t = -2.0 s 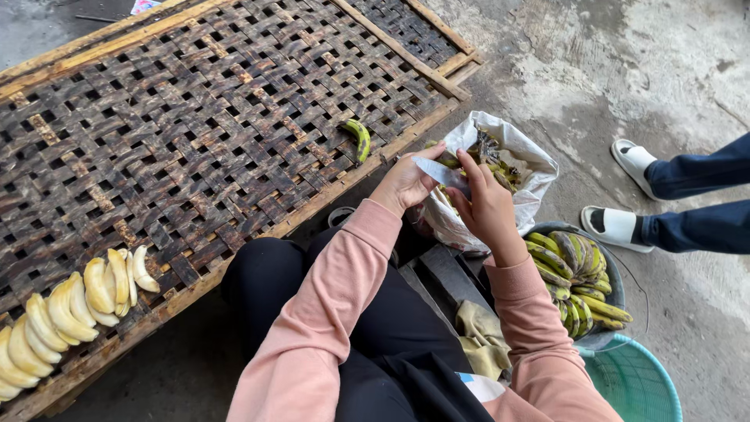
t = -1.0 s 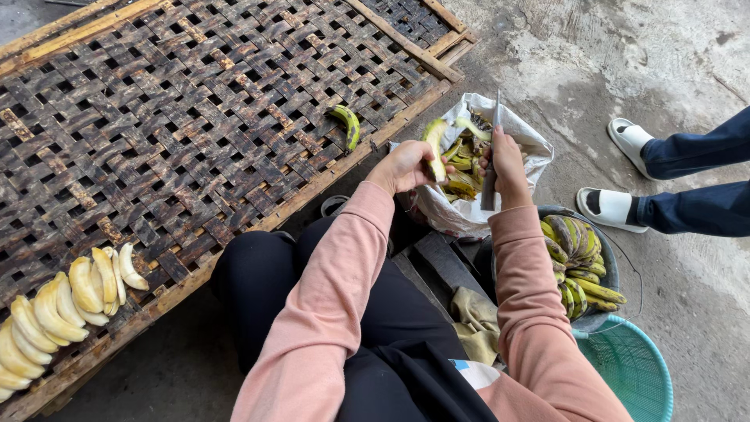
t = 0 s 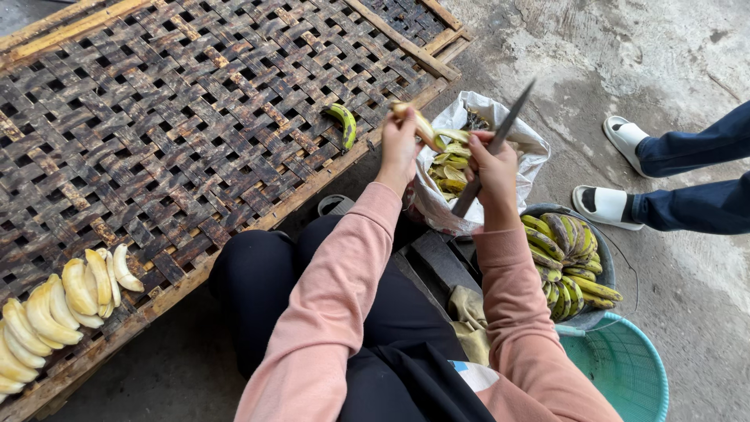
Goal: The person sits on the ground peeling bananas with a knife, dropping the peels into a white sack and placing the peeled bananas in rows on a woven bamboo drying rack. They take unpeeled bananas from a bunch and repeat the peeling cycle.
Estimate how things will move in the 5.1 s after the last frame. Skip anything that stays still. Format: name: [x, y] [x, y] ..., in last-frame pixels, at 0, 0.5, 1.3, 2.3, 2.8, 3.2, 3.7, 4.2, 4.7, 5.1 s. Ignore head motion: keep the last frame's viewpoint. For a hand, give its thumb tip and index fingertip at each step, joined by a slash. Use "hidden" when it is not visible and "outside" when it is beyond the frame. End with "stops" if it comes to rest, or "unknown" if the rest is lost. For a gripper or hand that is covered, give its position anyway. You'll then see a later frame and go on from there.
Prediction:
kitchen knife: [498, 141] [472, 147] [512, 133] [533, 156] [411, 167] [396, 162] [397, 156] [413, 176] [417, 129] [421, 90]
small banana: [418, 124] [428, 128] [444, 159] [402, 126] [391, 121] [386, 120] [385, 123] [398, 135] [392, 136] [291, 133]
left hand: [410, 109]/[416, 108] [432, 124]/[412, 107] [461, 151]/[468, 145] [379, 101]/[390, 88] [365, 92]/[379, 87] [360, 90]/[375, 89] [358, 90]/[373, 87] [381, 102]/[395, 102] [380, 103]/[400, 93] [305, 95]/[302, 89]
right hand: [474, 139]/[473, 136] [447, 153]/[452, 141] [508, 139]/[508, 134] [520, 135]/[518, 135] [414, 184]/[416, 144] [407, 181]/[402, 145] [407, 172]/[402, 136] [409, 154]/[407, 119] [406, 140]/[401, 108] [428, 121]/[444, 67]

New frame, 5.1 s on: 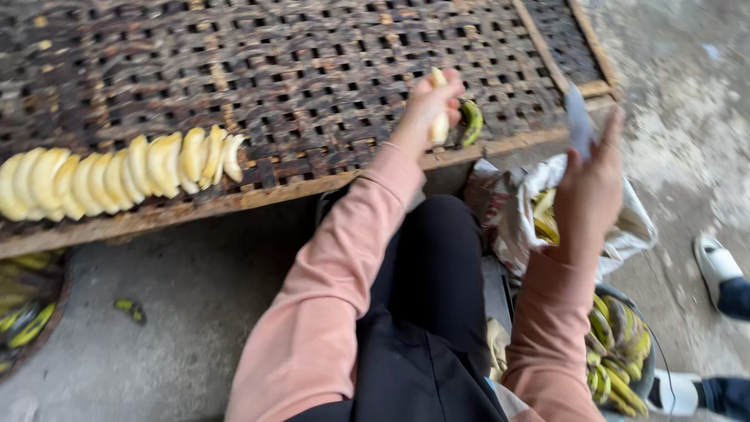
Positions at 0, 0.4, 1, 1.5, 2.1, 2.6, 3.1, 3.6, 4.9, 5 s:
kitchen knife: [580, 127] [564, 223] [588, 254] [581, 235] [578, 170] [607, 194] [580, 240] [619, 158] [610, 204] [583, 212]
small banana: [439, 111] [253, 124] [251, 150] stops
small banana: [472, 122] [472, 122] [496, 119] [516, 116] [581, 175] [561, 162] [537, 119] [574, 167] [547, 154] [546, 150]
left hand: [455, 83]/[454, 77] [250, 123]/[246, 117] [474, 136]/[479, 138] [533, 93]/[527, 97] [554, 174]/[564, 161] [578, 170]/[599, 160] [521, 101]/[539, 94] [564, 157]/[573, 152] [551, 121]/[568, 125] [544, 116]/[563, 118]
right hand: [569, 158]/[619, 116] [556, 234]/[592, 214] [580, 270]/[622, 256] [573, 251]/[609, 238] [572, 191]/[599, 169] [628, 193]/[601, 185] [605, 228]/[581, 220] [593, 149]/[597, 146] [630, 191]/[639, 176] [598, 201]/[605, 178]

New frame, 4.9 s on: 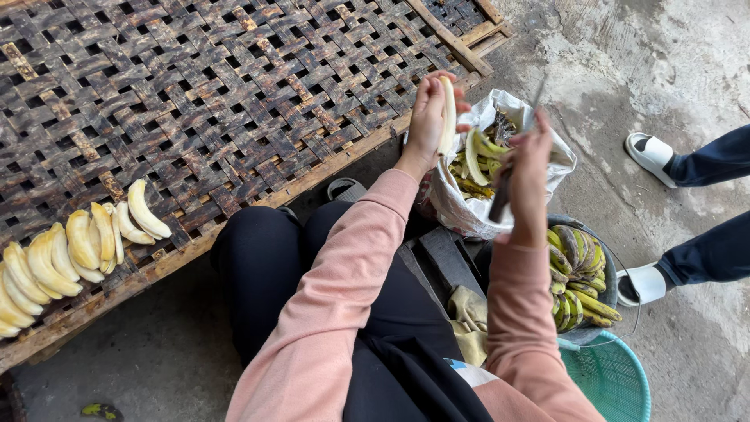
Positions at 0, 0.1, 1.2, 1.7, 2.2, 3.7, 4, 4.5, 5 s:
kitchen knife: [519, 147] [495, 164] [522, 200] [444, 163] [436, 155] hidden [512, 88] [576, 207] [617, 283]
small banana: [448, 115] [445, 112] [431, 114] [426, 116] [420, 109] [430, 124] [333, 100] [234, 159] [144, 213]
bunch of green bananas: [577, 253] [577, 253] [577, 253] [577, 253] [577, 253] [577, 253] [577, 253] [559, 252] [561, 261]
left hand: [438, 82]/[456, 80] [429, 79]/[448, 75] [404, 72]/[434, 62] [402, 79]/[422, 67] [395, 73]/[417, 65] [433, 91]/[445, 86] [331, 57]/[333, 73] [121, 176]/[111, 172] [298, 83]/[288, 95]
right hand: [531, 130]/[538, 110] [502, 150]/[505, 124] [510, 150]/[516, 141] [451, 181]/[449, 148] [445, 174]/[442, 141] [449, 133]/[458, 90] [513, 111]/[556, 72] [587, 254]/[600, 258] [588, 271]/[585, 275]

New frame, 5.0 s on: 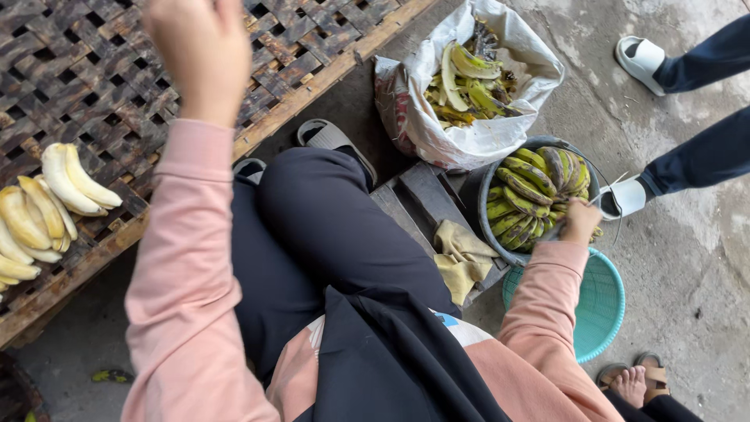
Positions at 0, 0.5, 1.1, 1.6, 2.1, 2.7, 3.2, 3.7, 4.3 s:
kitchen knife: [600, 195] [577, 204] [660, 132] [544, 30] outside [522, 211] [492, 143] outside [459, 24]
bunch of green bananas: [545, 179] [544, 175] [603, 137] outside outside stops
small banana: hidden hidden hidden hidden outside outside outside [457, 13] [459, 13]
left hand: outside/[217, 5] [437, 47]/[433, 35] outside [359, 39]/[354, 32] [433, 46]/[436, 40] [415, 3]/outside outside [452, 39]/[458, 14] [449, 28]/[436, 0]
right hand: [571, 187]/[568, 190] [565, 166]/[559, 178] [628, 131]/[629, 134] outside outside [519, 192]/[514, 195] [502, 132]/[499, 115] [472, 36]/outside [459, 54]/[490, 8]

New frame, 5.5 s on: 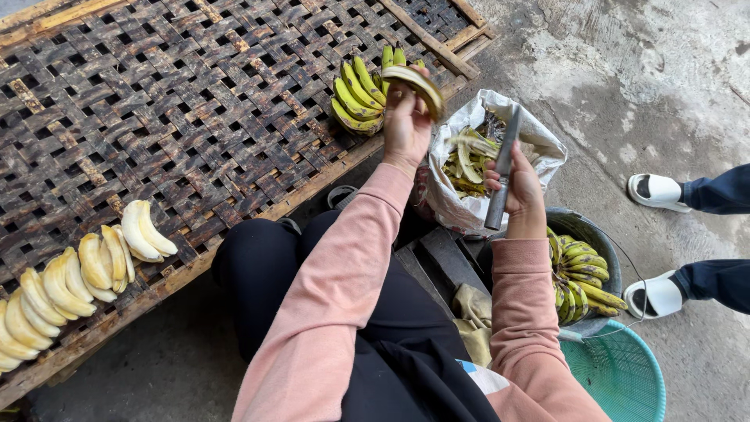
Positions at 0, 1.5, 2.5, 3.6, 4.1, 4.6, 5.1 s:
kitchen knife: [504, 164] [479, 136] [450, 130] [487, 131] [508, 116] [507, 131] [513, 145]
small banana: [418, 87] [436, 124] [423, 108] [449, 125] [463, 125] [465, 145] [445, 125]
left hand: [409, 87]/[407, 69] [409, 101]/[437, 105] [444, 102]/[425, 104] [443, 104]/[462, 108] [457, 109]/[465, 109] [468, 129]/[480, 144] [436, 93]/[452, 93]
right hand: [519, 141]/[503, 148] [460, 141]/[477, 114] [455, 154]/[465, 120] [468, 127]/[466, 131] [478, 122]/[483, 111] [483, 126]/[486, 131] [508, 129]/[515, 122]

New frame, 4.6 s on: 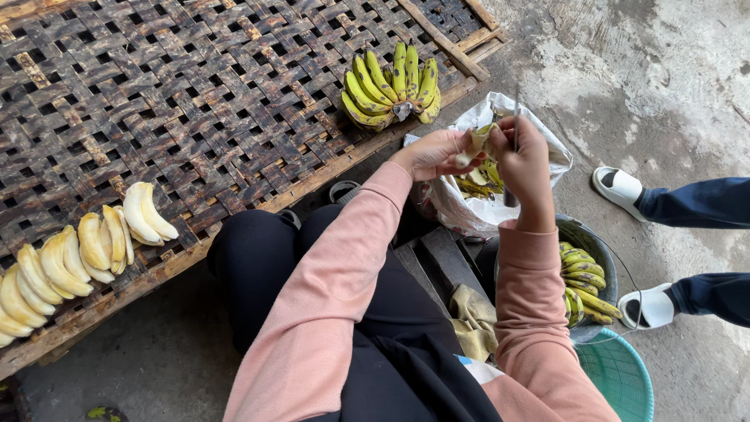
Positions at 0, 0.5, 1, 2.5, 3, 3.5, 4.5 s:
kitchen knife: [516, 135] [520, 149] [488, 123] [521, 127] [498, 143] [494, 142] [455, 166]
small banana: [473, 145] [453, 125] [458, 128] [441, 141] [434, 119] [433, 116] [426, 116]
left hand: [476, 130]/[487, 146] [447, 92]/[462, 93] [465, 99]/[472, 104] [458, 107]/[471, 121] [437, 86]/[454, 87] [428, 84]/[445, 87] [405, 82]/[424, 82]
right hand: [492, 128]/[494, 133] [516, 133]/[523, 126] [465, 131]/[469, 132] [494, 129]/[495, 131] [491, 156]/[493, 157] [487, 153]/[493, 151] [462, 176]/[460, 143]

